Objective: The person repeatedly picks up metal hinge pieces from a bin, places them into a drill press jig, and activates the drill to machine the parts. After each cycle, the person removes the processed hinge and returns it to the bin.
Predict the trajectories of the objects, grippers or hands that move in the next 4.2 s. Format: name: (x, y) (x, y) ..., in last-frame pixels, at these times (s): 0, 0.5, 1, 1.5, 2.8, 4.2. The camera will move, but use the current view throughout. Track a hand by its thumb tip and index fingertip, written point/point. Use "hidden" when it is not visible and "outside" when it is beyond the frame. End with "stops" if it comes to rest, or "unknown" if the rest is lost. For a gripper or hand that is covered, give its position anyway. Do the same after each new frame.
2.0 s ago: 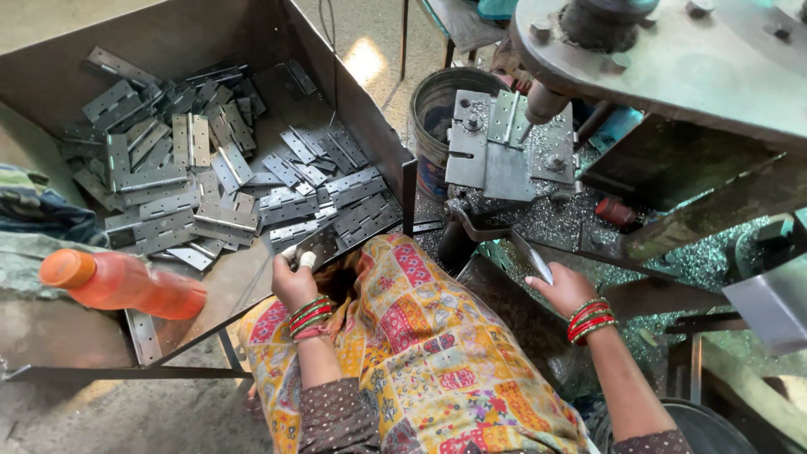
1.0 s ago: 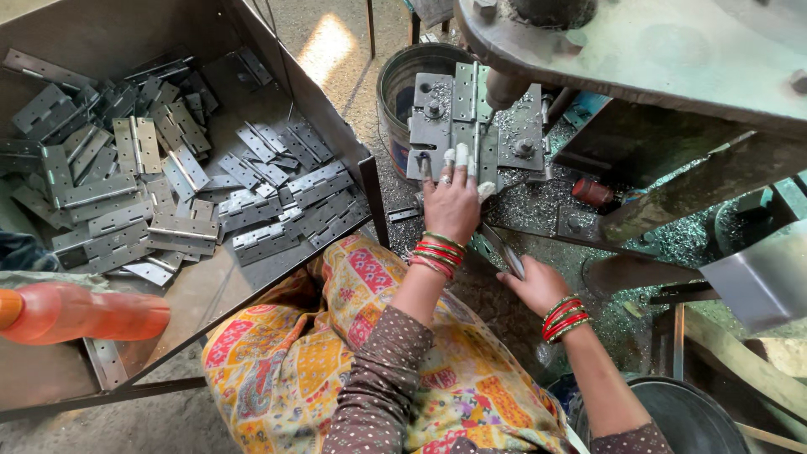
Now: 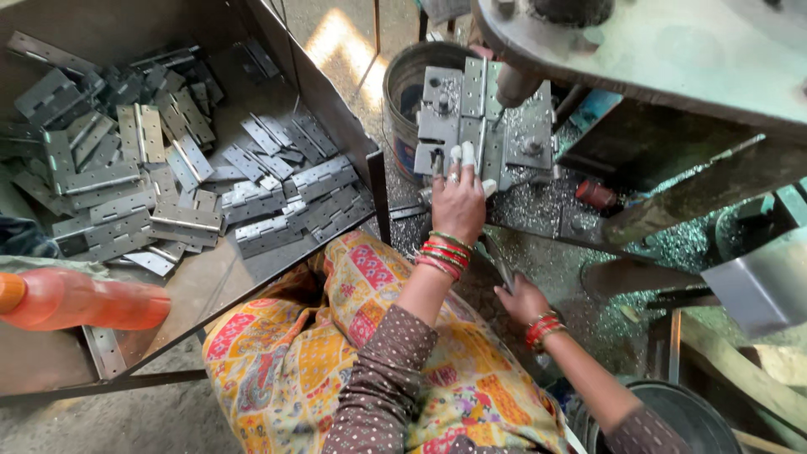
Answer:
steel hinge: (480, 146) (478, 136) (480, 135) (481, 112) (476, 104) (529, 203)
left hand: (475, 187)/(471, 176) (478, 172)/(467, 159) (476, 177)/(468, 164) (476, 161)/(473, 157) (470, 156)/(468, 157) (506, 214)/(505, 204)

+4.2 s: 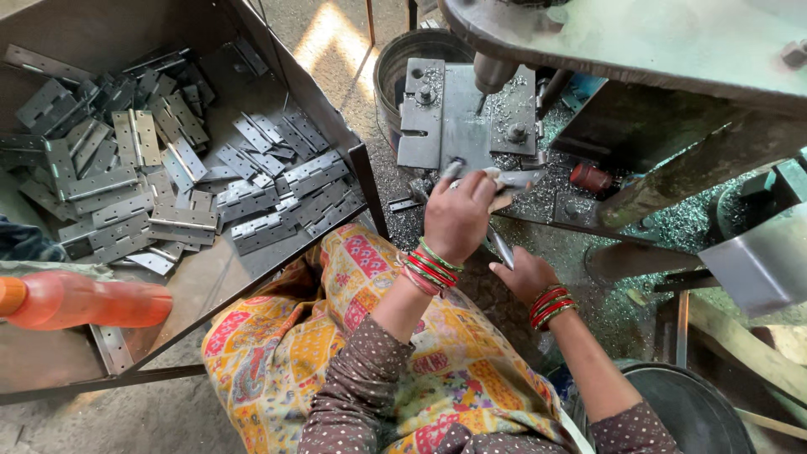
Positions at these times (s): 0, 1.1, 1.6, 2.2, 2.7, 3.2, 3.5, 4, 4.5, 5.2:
steel hinge: (507, 180) (466, 150) (463, 138) (460, 116) (461, 105) (464, 91) (484, 86) (471, 84) (475, 80) (463, 78)
metal drill press lever: (497, 242) (496, 232) (486, 255) (489, 248) (487, 257) (491, 247) (503, 233) (499, 239) (496, 244) (493, 244)
left hand: (485, 192)/(483, 182) (466, 184)/(456, 163) (460, 170)/(454, 159) (455, 160)/(451, 155) (457, 151)/(455, 147) (461, 144)/(462, 142) (470, 140)/(467, 133) (466, 134)/(459, 126) (462, 129)/(461, 122) (450, 135)/(447, 128)
right hand: (490, 263)/(514, 263) (491, 259)/(518, 258) (485, 276)/(503, 271) (482, 273)/(501, 269) (483, 275)/(503, 271) (489, 273)/(502, 275) (500, 264)/(526, 265) (498, 265)/(521, 263) (492, 271)/(511, 270) (490, 268)/(508, 261)

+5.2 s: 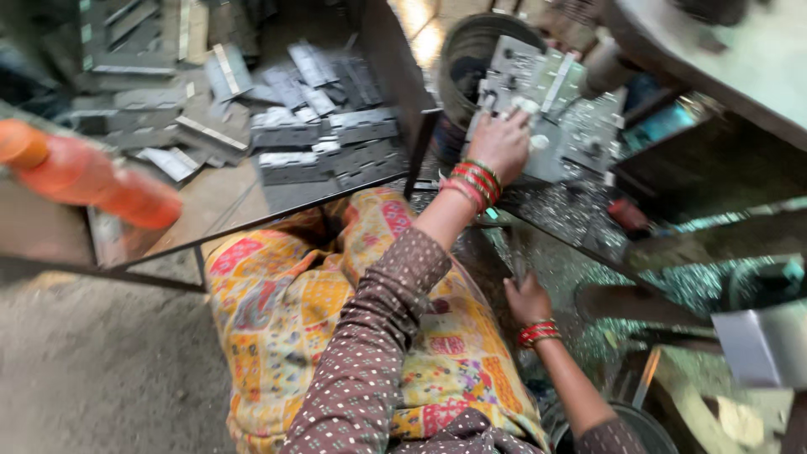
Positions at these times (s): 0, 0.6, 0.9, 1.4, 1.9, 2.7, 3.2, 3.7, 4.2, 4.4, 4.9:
steel hinge: (555, 86) (555, 89) (555, 89) (555, 89) (555, 89) (555, 89) (558, 74) (552, 79) (553, 63) hidden hidden
steel hinge: (364, 125) (371, 119) (371, 118) (361, 119) (435, 129) (552, 149) (550, 133) (545, 139) (546, 112) (548, 116) (549, 121)
metal drill press lever: (516, 257) (535, 239) (538, 239) (531, 244) (528, 246) (531, 244) (514, 250) (509, 256) stops
left hand: (527, 139)/(524, 131) (353, 139)/(357, 122) (353, 138)/(360, 132) (348, 138)/(344, 127) (412, 165)/(411, 151) (526, 180)/(524, 157) (526, 173)/(523, 151) (525, 168)/(519, 150) (524, 155)/(520, 142) (520, 161)/(517, 154) (519, 166)/(517, 158)
right hand: (506, 279)/(525, 277) (528, 272)/(544, 279) (530, 272)/(545, 280) (523, 272)/(541, 281) (519, 274)/(540, 282) (519, 267)/(544, 273) (503, 280)/(524, 284) (500, 276)/(515, 280) (505, 277)/(524, 279) (502, 281)/(520, 280) (501, 281)/(518, 287)

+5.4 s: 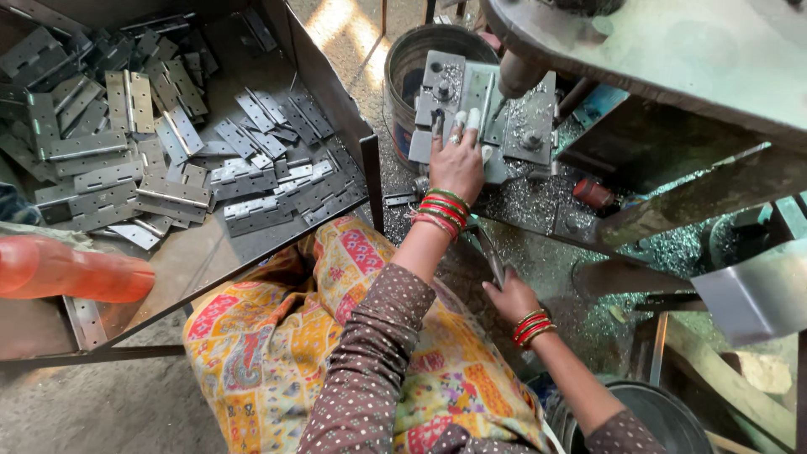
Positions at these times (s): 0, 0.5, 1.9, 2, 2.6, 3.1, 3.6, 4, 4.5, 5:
steel hinge: (483, 101) (490, 82) (474, 156) (487, 153) (485, 141) (483, 127) (484, 104) (486, 108) (497, 97) (487, 91)
metal drill press lever: (489, 253) (494, 255) (500, 248) (503, 245) (494, 260) (491, 262) (494, 250) (491, 259) (500, 266) (512, 237)
left hand: (476, 155)/(476, 142) (472, 134)/(473, 134) (482, 187)/(458, 163) (483, 186)/(473, 169) (478, 176)/(472, 165) (475, 174)/(470, 157) (484, 157)/(478, 145) (479, 158)/(475, 144) (488, 148)/(482, 138) (372, 184)/(359, 164)
right hand: (486, 284)/(507, 281) (484, 280)/(502, 276) (495, 275)/(520, 277) (495, 274)/(520, 276) (489, 284)/(509, 280) (488, 289)/(504, 287) (489, 280)/(504, 280) (489, 282)/(507, 284) (495, 287)/(514, 288) (508, 273)/(531, 279)

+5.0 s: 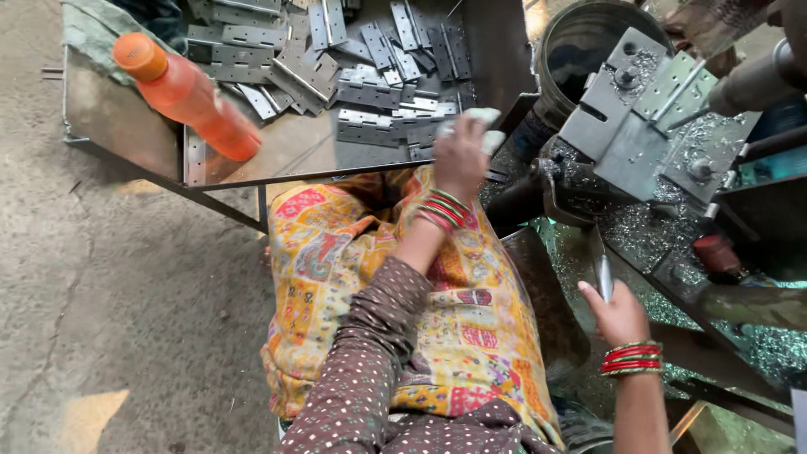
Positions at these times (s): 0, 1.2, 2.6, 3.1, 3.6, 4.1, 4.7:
steel hinge: (677, 92) (677, 92) (686, 81) (680, 71) hidden hidden hidden
steel hinge: (441, 139) (476, 140) (631, 142) (631, 129) (642, 126) (656, 105) (657, 100)
metal drill press lever: (599, 257) (588, 266) (576, 262) stops
left hand: (492, 146)/(488, 122) (469, 139)/(489, 123) (610, 176)/(606, 165) (610, 167)/(606, 149) (614, 165)/(613, 150) (627, 154)/(623, 141) (621, 140)/(616, 137)
right hand: (579, 290)/(598, 306) (572, 289)/(591, 300) (558, 289)/(582, 295) (558, 284)/(580, 293) (553, 290)/(573, 296) (550, 288)/(571, 294) (558, 288)/(574, 298)

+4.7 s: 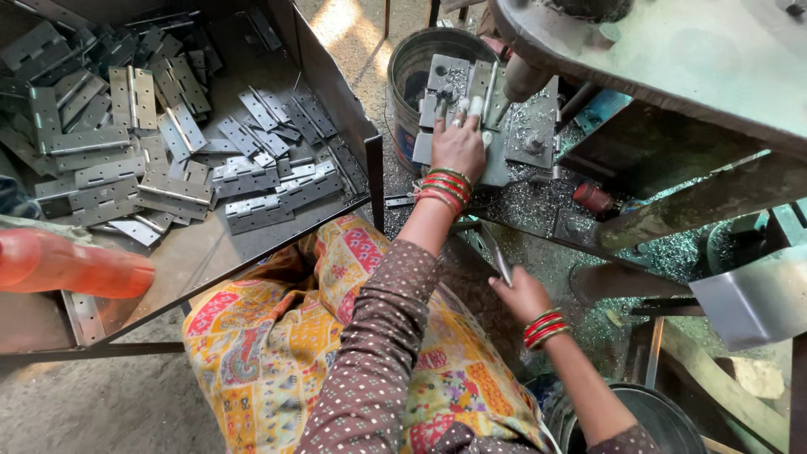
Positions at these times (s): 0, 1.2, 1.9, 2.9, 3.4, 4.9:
steel hinge: (489, 93) (472, 145) (489, 143) (491, 103) (493, 94) (504, 83)
metal drill press lever: (496, 251) (503, 244) (495, 257) (496, 249) (493, 251) (508, 235)
left hand: (477, 135)/(475, 133) (485, 173)/(465, 147) (485, 171)/(479, 154) (483, 154)/(482, 145) (486, 158)/(483, 153) (318, 176)/(317, 174)
right hand: (492, 276)/(511, 279) (499, 267)/(520, 271) (493, 281)/(513, 283) (492, 275)/(511, 276) (487, 277)/(504, 275) (507, 266)/(531, 270)

